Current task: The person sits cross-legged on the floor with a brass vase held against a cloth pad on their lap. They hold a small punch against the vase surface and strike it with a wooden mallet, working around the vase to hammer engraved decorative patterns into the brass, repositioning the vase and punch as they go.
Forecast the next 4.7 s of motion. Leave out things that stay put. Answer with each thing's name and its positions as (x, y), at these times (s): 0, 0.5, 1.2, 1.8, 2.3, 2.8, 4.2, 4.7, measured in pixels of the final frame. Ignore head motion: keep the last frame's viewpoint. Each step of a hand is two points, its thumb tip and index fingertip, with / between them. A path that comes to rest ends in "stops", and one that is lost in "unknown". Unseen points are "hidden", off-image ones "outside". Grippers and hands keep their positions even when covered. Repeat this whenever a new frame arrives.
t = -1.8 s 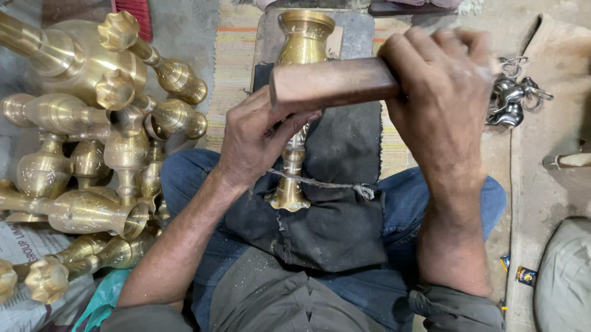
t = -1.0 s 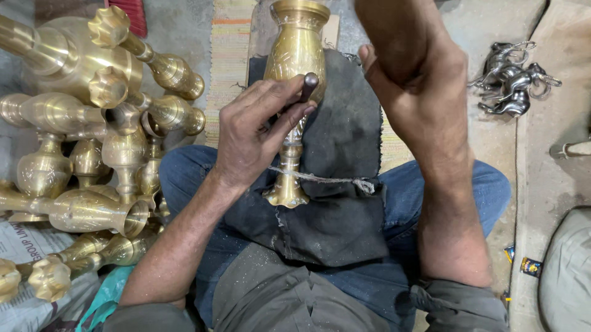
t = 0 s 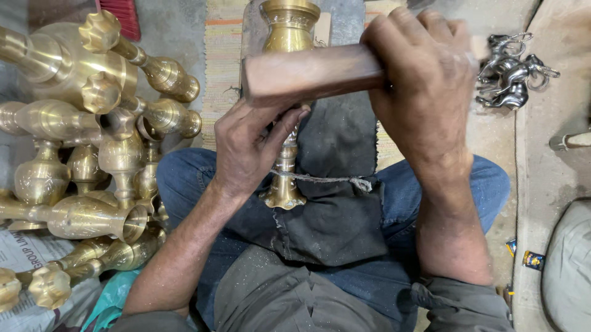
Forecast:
engraved brass vase: (287, 103) (287, 103) (287, 103) (287, 103) (287, 103) (287, 103) (306, 90) (312, 45)
wooden mallet: (344, 70) (354, 51) (385, 45) (358, 66) (362, 63) (352, 92) (349, 19) outside
small metal punch: (300, 96) (299, 99) (301, 104) (300, 104) (308, 111) hidden hidden hidden
knotted grey rope: (321, 179) (321, 179) (321, 179) (321, 179) (321, 179) (321, 179) (321, 179) (324, 134)
left hand: (303, 117)/(297, 95) (302, 119)/(295, 96) (301, 123)/(295, 99) (298, 127)/(293, 104) (303, 132)/(296, 107) (306, 139)/(304, 118) (295, 202)/(302, 184) (301, 149)/(313, 127)
right hand: (378, 59)/(374, 38) (358, 73)/(376, 19) (342, 58)/(370, 35) (354, 56)/(361, 41) (358, 59)/(369, 52) (345, 63)/(356, 53) (323, 71)/(341, 2) outside

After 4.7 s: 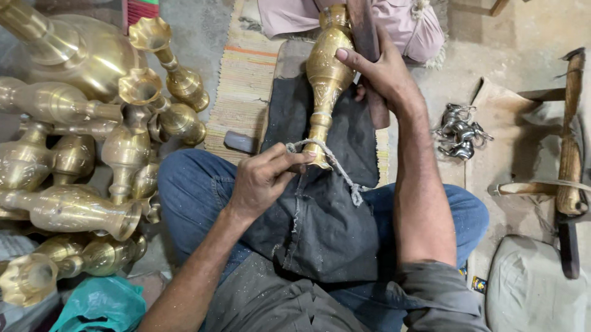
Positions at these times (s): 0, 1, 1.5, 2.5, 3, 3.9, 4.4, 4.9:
engraved brass vase: (327, 83) (328, 95) (326, 85) (319, 100) (318, 104) (327, 103) stops
wooden mallet: (367, 46) (361, 55) (362, 49) (356, 55) (342, 70) (376, 195) (356, 172) (348, 161)
small metal punch: hidden hidden hidden (289, 108) (283, 121) (271, 146) (310, 167) (316, 172)
knotted grey rope: (329, 157) (330, 161) (327, 149) (327, 146) (331, 137) (337, 140) stops
left hand: (294, 172)/(311, 152) (310, 185)/(286, 150) (302, 181)/(286, 133) (303, 120)/(303, 121) (297, 112)/(294, 101) (282, 162)/(283, 143) (309, 185)/(314, 164) (316, 190)/(316, 166)
right hand: (331, 48)/(363, 6) (320, 49)/(352, 2) (325, 38)/(336, 20) (324, 62)/(345, 24) (327, 114)/(340, 74) (356, 209)/(368, 203) (357, 201)/(366, 171) (356, 185)/(364, 158)

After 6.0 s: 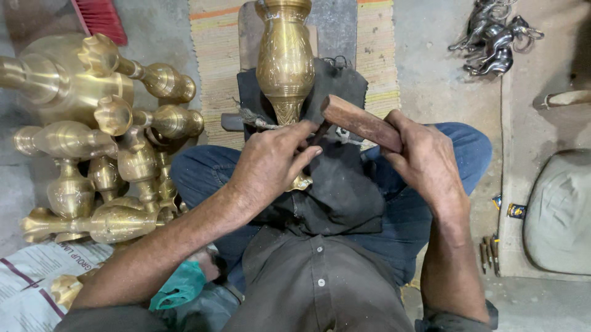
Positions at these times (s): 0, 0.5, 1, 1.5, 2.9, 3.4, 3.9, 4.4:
wooden mallet: (369, 126) (386, 112) (389, 113) (391, 112) (365, 128) (367, 121) (379, 108) (393, 94)
right hand: (380, 150)/(385, 125) (384, 132)/(401, 124) (385, 137)/(403, 124) (382, 135)/(399, 125) (379, 146)/(383, 125) (386, 137)/(391, 114) (385, 129)/(395, 111) (384, 122)/(404, 110)

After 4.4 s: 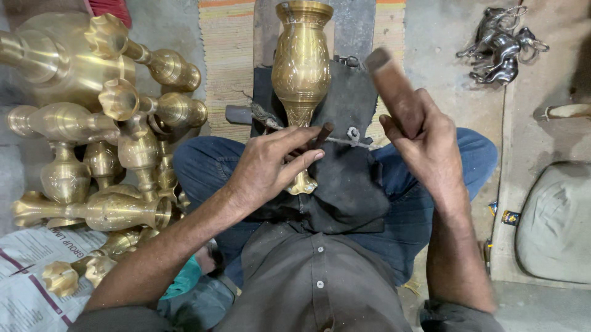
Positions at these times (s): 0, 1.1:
wooden mallet: (399, 97) (381, 110)

